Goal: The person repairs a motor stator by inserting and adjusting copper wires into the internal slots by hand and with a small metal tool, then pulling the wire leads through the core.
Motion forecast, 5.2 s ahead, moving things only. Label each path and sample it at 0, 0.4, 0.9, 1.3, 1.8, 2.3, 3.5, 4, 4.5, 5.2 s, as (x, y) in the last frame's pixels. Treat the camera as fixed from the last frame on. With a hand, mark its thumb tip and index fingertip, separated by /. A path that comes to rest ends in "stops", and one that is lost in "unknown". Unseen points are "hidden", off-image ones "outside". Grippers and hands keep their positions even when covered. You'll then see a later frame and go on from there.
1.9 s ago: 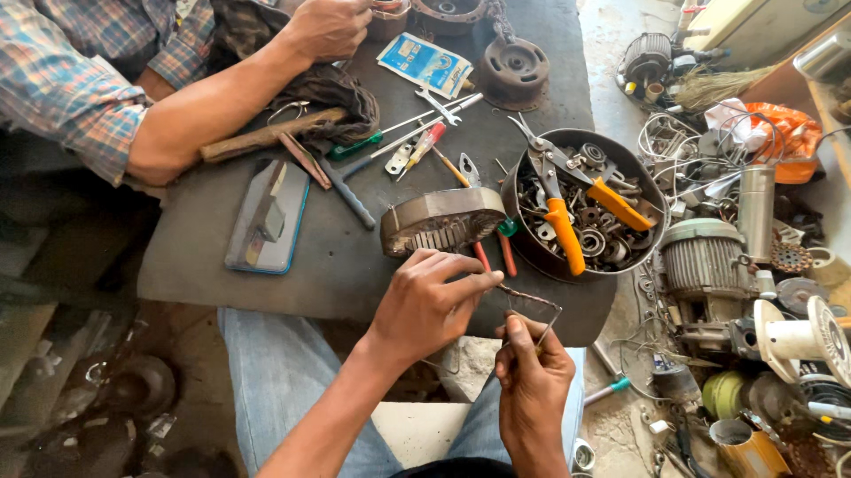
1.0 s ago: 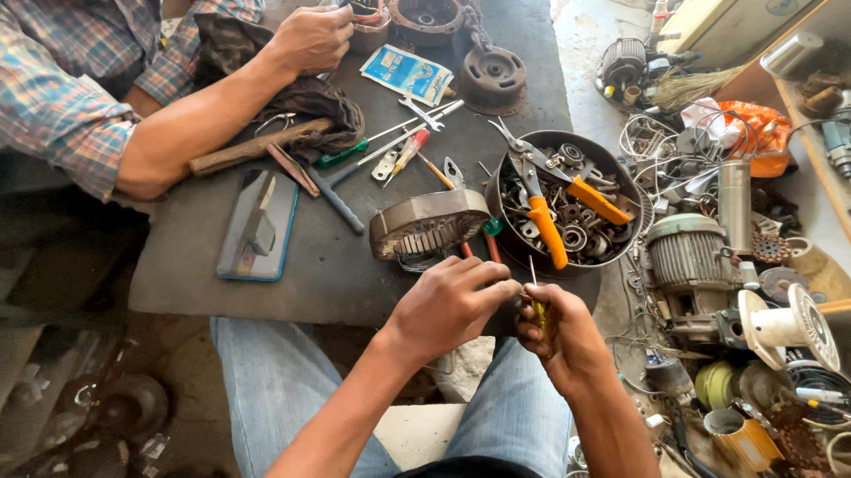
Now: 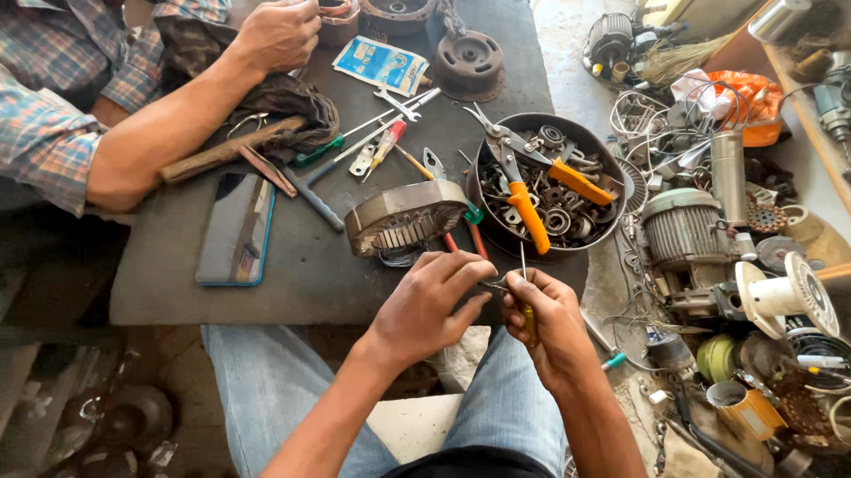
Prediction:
small yellow-handled screwdriver: (527, 300) (525, 306) (511, 302) (519, 302) (514, 300) (514, 302) (516, 306) (531, 308) (422, 293) (418, 279)
twisted copper wire lead: (497, 285) (498, 283) (488, 277) (486, 275) (483, 275) (483, 270) (490, 283) (494, 285) (474, 244) (474, 244)
left hand: (484, 302)/(491, 272) (480, 294)/(492, 278) (478, 283)/(484, 271) (479, 280)/(480, 269) (479, 282)/(481, 263) (478, 278)/(486, 255) (465, 297)/(487, 276) (460, 300)/(482, 279) (387, 267)/(345, 193) (388, 261)/(342, 196)
right hand: (514, 276)/(511, 287) (512, 276)/(509, 285) (507, 284)/(498, 287) (491, 295)/(495, 278) (491, 288)/(491, 285) (489, 293)/(490, 290) (496, 293)/(496, 288) (510, 296)/(508, 286) (415, 296)/(416, 273) (406, 274)/(406, 258)

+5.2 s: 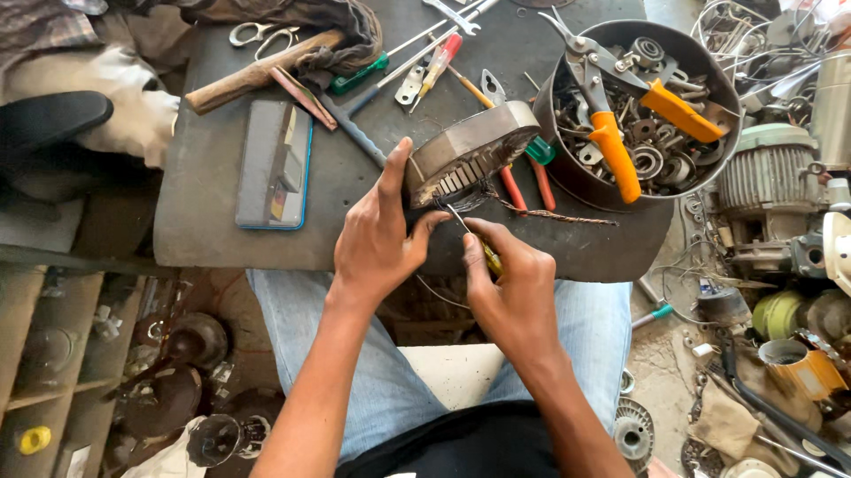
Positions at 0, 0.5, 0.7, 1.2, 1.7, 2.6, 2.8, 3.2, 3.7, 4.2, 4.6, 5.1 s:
small yellow-handled screwdriver: (481, 244) (488, 252) (484, 245) (473, 220) (477, 243) (466, 219) (462, 213) (487, 205) (563, 219) (599, 221) (560, 275) (611, 215)
twisted copper wire lead: (556, 216) (556, 216) (556, 216) (556, 216) (556, 216) (556, 216) (556, 216) (556, 216) (536, 201) (530, 224) (553, 223) (538, 209)
left hand: (445, 217)/(396, 139) (449, 222)/(401, 141) (448, 222)/(402, 140) (450, 212)/(410, 144) (454, 216)/(411, 156) (442, 213)/(421, 154) (441, 212)/(420, 156) stops
right hand: (468, 238)/(469, 218) (477, 243)/(476, 227) (472, 241)/(472, 223) (475, 222)/(466, 209) (478, 252)/(480, 241) (455, 205)/(464, 192) (453, 195)/(465, 184) (464, 175)/(481, 185) (540, 196)/(553, 190) (570, 214)/(566, 231) (543, 253)/(529, 256) (604, 205)/(594, 188)

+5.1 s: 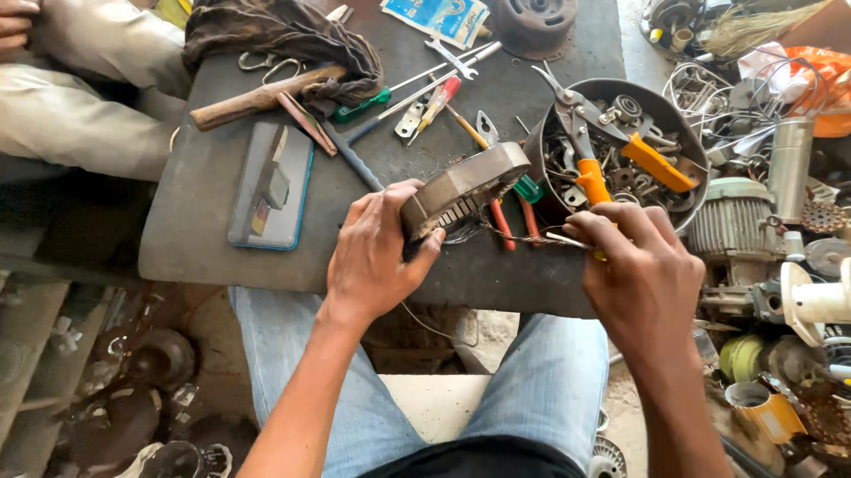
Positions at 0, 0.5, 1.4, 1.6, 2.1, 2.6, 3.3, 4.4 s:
small yellow-handled screwdriver: (588, 248) (576, 301) (583, 278) (582, 295) (548, 294) (585, 354) (581, 304) (594, 302)
twisted copper wire lead: (525, 239) (515, 267) (528, 244) (525, 253) (505, 262) (536, 263) (523, 262) (527, 259)
right hand: (581, 239)/(572, 223) (540, 295)/(532, 284) (582, 267)/(574, 238) (575, 283)/(567, 259) (538, 288)/(533, 298) (563, 301)/(595, 275) (557, 279)/(552, 307) (570, 297)/(562, 274)

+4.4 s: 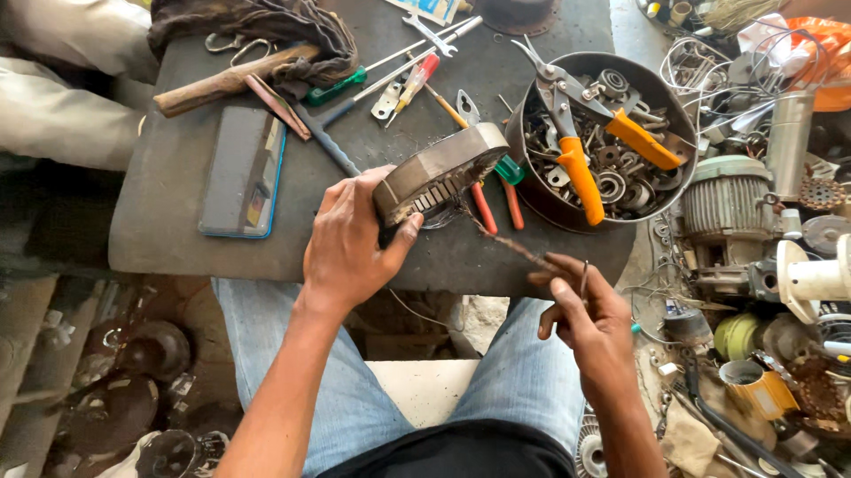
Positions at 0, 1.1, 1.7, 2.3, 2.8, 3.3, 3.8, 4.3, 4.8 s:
small yellow-handled screwdriver: (582, 292) (590, 333) (602, 309) (469, 261) (474, 260) (477, 252) (470, 251) (442, 259) (443, 267)
twisted copper wire lead: (516, 248) (527, 244) (530, 242) (500, 242) stops
right hand: (558, 287)/(550, 263) (566, 288)/(591, 263) (581, 272)/(589, 270) (453, 258)/(455, 228) (462, 258)/(462, 231) (465, 252)/(466, 224) (457, 247)/(460, 219) (430, 254)/(432, 228) (446, 245)/(431, 229)

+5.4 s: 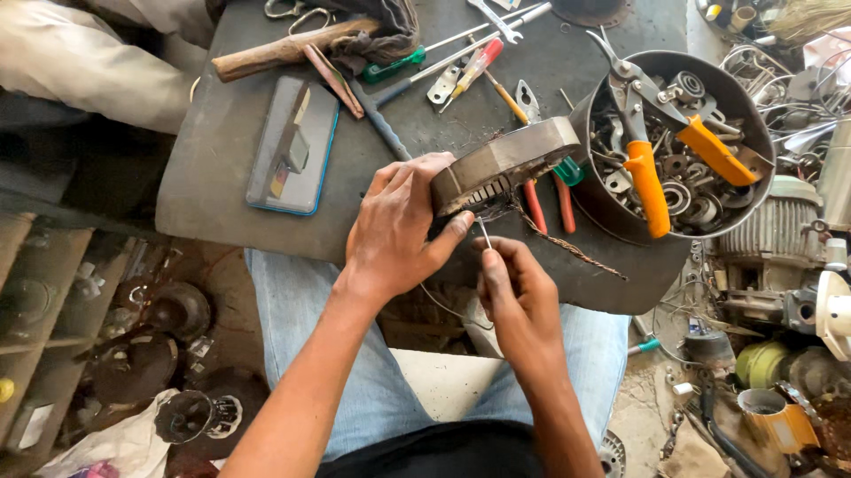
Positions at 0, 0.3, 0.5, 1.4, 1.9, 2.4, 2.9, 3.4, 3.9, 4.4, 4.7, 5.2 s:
small yellow-handled screwdriver: (489, 250) (516, 226) (514, 220) (510, 230) (518, 216) (505, 208) (510, 204) (493, 230) (504, 225) (505, 219) (509, 214) (521, 233)
right hand: (490, 251)/(481, 240) (499, 215)/(510, 191) (491, 205)/(492, 191) (489, 217)/(497, 206) (493, 215)/(492, 199) (491, 217)/(491, 197) (491, 222)/(492, 194) (480, 233)/(487, 217) (489, 227)/(491, 211) (483, 215)/(487, 196) (489, 206)/(499, 187) (503, 213)/(509, 213)

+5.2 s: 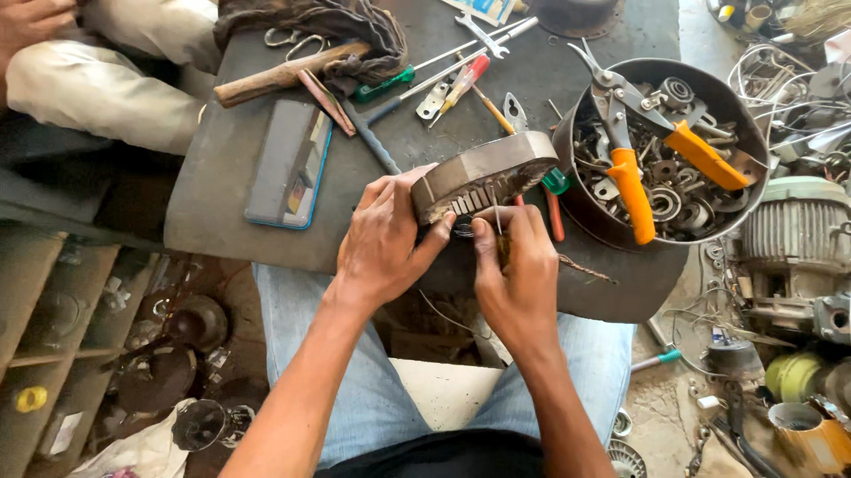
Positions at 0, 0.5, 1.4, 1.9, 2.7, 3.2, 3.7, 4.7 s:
small yellow-handled screwdriver: (501, 239) (632, 282) (473, 238) (479, 239) (478, 251) (508, 255) (487, 264) (513, 264)
left hand: (450, 217)/(425, 168) (450, 216)/(425, 169) (450, 228)/(424, 170) (450, 225)/(424, 169) (443, 224)/(427, 178) (452, 236)/(429, 184) stops
right hand: (484, 220)/(490, 220) (615, 250)/(623, 255) (460, 225)/(471, 211) (463, 226)/(468, 210) (458, 243)/(462, 224) (482, 241)/(502, 214) (473, 252)/(472, 228) (500, 257)/(519, 222)

